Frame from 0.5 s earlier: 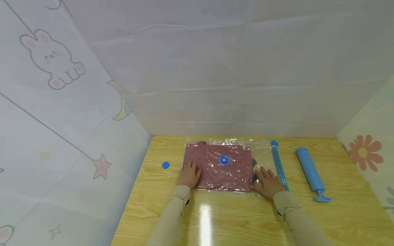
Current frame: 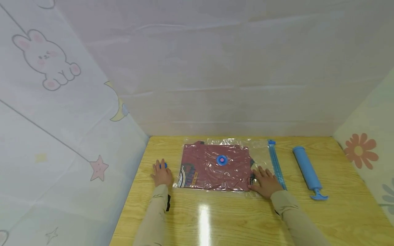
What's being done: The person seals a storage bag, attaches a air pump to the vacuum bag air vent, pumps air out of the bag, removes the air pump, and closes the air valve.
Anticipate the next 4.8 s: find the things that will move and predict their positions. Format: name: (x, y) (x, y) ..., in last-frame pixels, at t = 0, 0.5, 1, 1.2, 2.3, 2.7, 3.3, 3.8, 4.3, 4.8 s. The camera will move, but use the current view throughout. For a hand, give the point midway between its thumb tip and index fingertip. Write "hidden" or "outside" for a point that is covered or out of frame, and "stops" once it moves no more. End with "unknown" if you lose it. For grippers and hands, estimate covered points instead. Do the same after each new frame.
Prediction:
round blue valve cap: (164, 165) (163, 165) (163, 166) (162, 167) (183, 161) (203, 159) (217, 160) (221, 160) stops
left hand: (169, 164) (169, 165) (169, 168) (168, 170) (188, 161) (207, 160) (221, 160) (224, 160) stops

